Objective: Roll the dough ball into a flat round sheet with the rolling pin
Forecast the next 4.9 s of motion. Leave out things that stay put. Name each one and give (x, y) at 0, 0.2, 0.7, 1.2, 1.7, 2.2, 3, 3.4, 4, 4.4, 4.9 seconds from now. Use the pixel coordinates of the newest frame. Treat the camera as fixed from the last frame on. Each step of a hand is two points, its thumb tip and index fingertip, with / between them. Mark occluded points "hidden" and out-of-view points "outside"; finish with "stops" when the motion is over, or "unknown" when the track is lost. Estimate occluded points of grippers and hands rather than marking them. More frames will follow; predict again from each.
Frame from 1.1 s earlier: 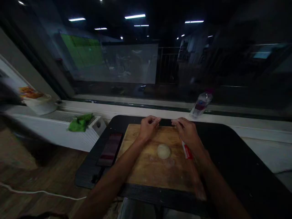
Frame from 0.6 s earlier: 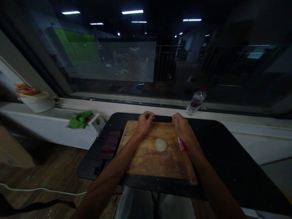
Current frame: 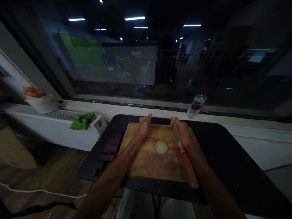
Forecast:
left hand: (152, 110)/(145, 122) (151, 108)/(149, 118) (154, 110)/(154, 122) (158, 114)/(156, 125) (157, 114)/(155, 125) (156, 114)/(155, 125) (156, 114)/(155, 124) (155, 113)/(154, 124) (155, 114)/(155, 124) (156, 113)/(154, 124) (168, 131)/(164, 136)
right hand: (171, 119)/(170, 125) (171, 116)/(174, 129) (172, 115)/(171, 127) (175, 114)/(174, 126) (174, 114)/(173, 127) (175, 114)/(180, 128) (174, 115)/(178, 128) (173, 115)/(174, 127) (172, 116)/(174, 128) (172, 116)/(173, 128) (172, 116)/(176, 128)

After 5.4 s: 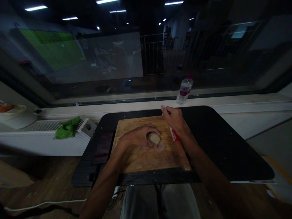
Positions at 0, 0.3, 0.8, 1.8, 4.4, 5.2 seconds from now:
wooden rolling pin with red label: (177, 142) (177, 142) (177, 142) (173, 133) (178, 135) (178, 135)
left hand: (159, 144)/(159, 136) (155, 143)/(159, 136) (154, 124)/(154, 128) (147, 118)/(149, 121) (169, 129)/(167, 119) (130, 107)/(131, 104)
right hand: (161, 106)/(163, 116) (161, 106)/(163, 115) (164, 110)/(162, 114) (171, 131)/(167, 126) (131, 121)/(135, 109) (132, 131)/(132, 122)

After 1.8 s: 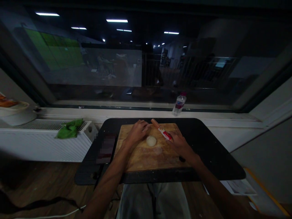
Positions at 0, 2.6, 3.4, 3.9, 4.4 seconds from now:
left hand: (148, 125)/(149, 128) (166, 135)/(164, 127) (134, 114)/(134, 111) (139, 108)/(137, 105) (137, 112)/(136, 107)
right hand: (167, 138)/(164, 133) (134, 126)/(137, 116) (133, 135)/(133, 128) unknown

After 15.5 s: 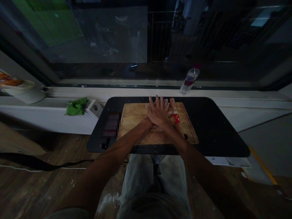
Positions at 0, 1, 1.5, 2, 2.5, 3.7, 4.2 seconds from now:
left hand: (169, 105)/(169, 97) (171, 106)/(168, 94) (166, 107)/(163, 94) (172, 111)/(169, 98) (148, 102)/(150, 100) (138, 99)/(140, 101) (136, 94)/(133, 90)
right hand: (147, 105)/(149, 96) (146, 99)/(151, 93) (145, 104)/(150, 93) (149, 103)/(153, 95) (172, 110)/(168, 104) (142, 110)/(141, 103) (142, 112)/(141, 103)

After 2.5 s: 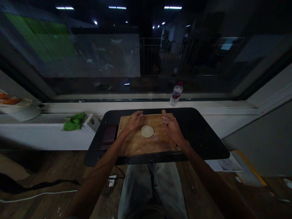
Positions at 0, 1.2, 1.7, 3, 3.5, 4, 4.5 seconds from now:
pale round dough: (147, 131) (149, 135) (151, 136) hidden hidden hidden (150, 133)
wooden rolling pin with red label: (170, 133) (170, 133) (170, 133) (170, 133) (170, 133) (170, 133) (166, 128)
left hand: (143, 114)/(144, 113) (134, 113)/(135, 114) (131, 108)/(129, 105) (162, 125)/(157, 115) unknown
right hand: (163, 121)/(160, 116) (137, 122)/(136, 115) (137, 123)/(136, 115) (139, 121)/(141, 113) (139, 120)/(142, 112) (150, 114)/(149, 108) (163, 128)/(162, 125)

